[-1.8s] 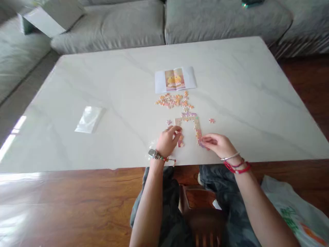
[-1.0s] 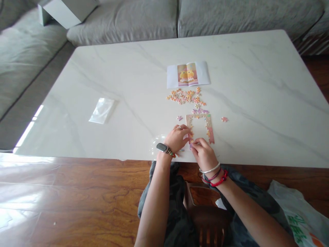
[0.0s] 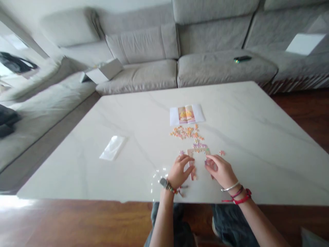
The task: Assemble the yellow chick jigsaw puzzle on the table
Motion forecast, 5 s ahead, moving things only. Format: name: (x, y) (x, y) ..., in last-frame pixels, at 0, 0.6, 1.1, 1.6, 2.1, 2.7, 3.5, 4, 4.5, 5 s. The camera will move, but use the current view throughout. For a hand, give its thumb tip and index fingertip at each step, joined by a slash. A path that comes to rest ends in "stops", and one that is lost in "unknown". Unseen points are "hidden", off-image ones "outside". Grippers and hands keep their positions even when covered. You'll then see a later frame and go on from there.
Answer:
purple puzzle piece: (207, 162) (214, 143) (213, 147) (221, 148) (218, 142) (219, 141) (217, 141) (218, 141) (216, 142) (216, 145)
left hand: (193, 167)/(196, 162) (179, 152)/(178, 144) (177, 157)/(178, 152) (177, 160)/(179, 154) (178, 149)/(179, 144) (177, 150)/(178, 146) (175, 152)/(176, 148) stops
right hand: (209, 166)/(206, 159) (215, 146)/(213, 141) (216, 150)/(212, 145) (224, 153)/(220, 150) (220, 145)/(219, 136) (222, 143)/(220, 134) (219, 144)/(218, 138) (219, 145)/(218, 139) (219, 144)/(218, 143) (217, 146)/(218, 148)

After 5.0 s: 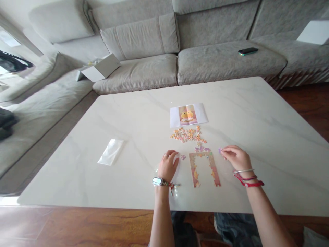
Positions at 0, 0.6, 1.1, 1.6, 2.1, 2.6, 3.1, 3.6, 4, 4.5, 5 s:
purple puzzle piece: (208, 150) (208, 150) (208, 150) (208, 150) (208, 150) (206, 150) (209, 149) (210, 147) (214, 151) (215, 148) (217, 152)
left hand: (177, 159)/(179, 154) (183, 160)/(183, 157) (182, 159)/(183, 156) (182, 160)/(183, 155) (191, 167)/(191, 156) (192, 167)/(191, 156) (190, 167)/(190, 155) (182, 160)/(181, 151) (180, 159)/(177, 152) (180, 159)/(179, 153) (181, 161)/(181, 157)
right hand: (222, 152)/(222, 153) (222, 151)/(219, 150) (223, 152)/(220, 150) (222, 151)/(220, 150) (211, 160)/(206, 154) (211, 160)/(206, 156) (213, 156)/(208, 153) (216, 153)/(209, 148) (216, 151)/(214, 151) (217, 151)/(216, 151) (220, 153)/(217, 150)

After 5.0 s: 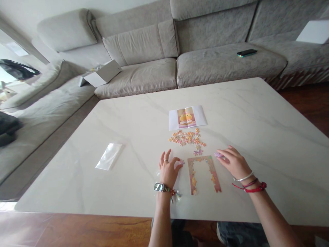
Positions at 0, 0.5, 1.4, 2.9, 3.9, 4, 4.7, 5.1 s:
pink puzzle piece: hidden hidden (226, 161) (221, 163) (224, 190) (223, 193) (221, 194) (220, 193)
left hand: (179, 165)/(180, 161) (182, 167)/(182, 162) (181, 166)/(181, 161) (179, 165)/(180, 161) (184, 169)/(184, 164) (184, 170)/(185, 165) (214, 192)/(217, 188) (217, 193)/(217, 189)
right hand: (220, 157)/(216, 154) (226, 162)/(223, 161) (226, 158)/(228, 159) (222, 164)/(221, 162) (225, 191)/(226, 191) (224, 194)/(225, 194) (220, 195)/(223, 196) (221, 191)/(225, 193)

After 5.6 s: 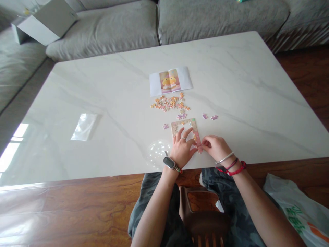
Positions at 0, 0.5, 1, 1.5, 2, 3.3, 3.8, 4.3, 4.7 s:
left hand: (197, 149)/(196, 146) (195, 150)/(194, 141) (172, 146)/(176, 133) (172, 144)/(175, 133) (174, 144)/(175, 132) (174, 143)/(176, 131) (174, 144)/(176, 131) (167, 136)/(171, 128) (163, 135)/(168, 127)
right hand: (201, 147)/(203, 148) (201, 146)/(202, 146) (199, 149)/(195, 135) (198, 148)/(192, 134) (199, 148)/(192, 134) (200, 143)/(195, 127) (199, 142)/(193, 129) (204, 135)/(197, 126) (205, 135)/(198, 128)

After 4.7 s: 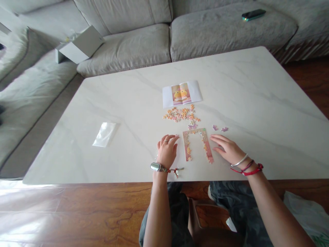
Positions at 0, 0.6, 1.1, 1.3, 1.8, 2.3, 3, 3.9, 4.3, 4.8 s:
left hand: (175, 145)/(179, 137) (174, 145)/(179, 138) (174, 146)/(179, 138) (173, 146)/(178, 139) (173, 146)/(177, 139) (174, 145)/(177, 138) (174, 145)/(177, 138) (174, 146)/(178, 139) (173, 146)/(177, 139) (191, 149)/(200, 144)
right hand: (216, 147)/(209, 139) (215, 149)/(208, 139) (215, 149)/(209, 140) (215, 150)/(208, 140) (215, 150)/(208, 141) (216, 144)/(212, 134) (217, 144)/(213, 134) (216, 146)/(211, 137) (216, 146)/(210, 139) (213, 158)/(215, 159)

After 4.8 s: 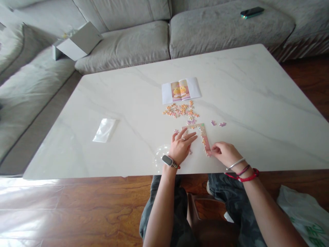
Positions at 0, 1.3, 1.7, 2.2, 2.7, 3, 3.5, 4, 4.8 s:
purple puzzle piece: (223, 124) (223, 124) (223, 124) (222, 124) (228, 134) (227, 133) (227, 132) stops
left hand: (189, 143)/(199, 138) (179, 140)/(186, 135) (181, 141)/(188, 136) (178, 139)/(183, 132) (179, 140)/(184, 133) (180, 140)/(185, 133) (194, 146)/(203, 141) (180, 141)/(187, 134) (172, 139)/(176, 132)
right hand: (211, 151)/(213, 152) (213, 148)/(212, 149) (213, 147)/(213, 149) (221, 131)/(221, 120) (225, 137)/(227, 134) (225, 135)/(226, 133) (212, 147)/(213, 145) (209, 150)/(211, 148) (226, 131)/(225, 128)

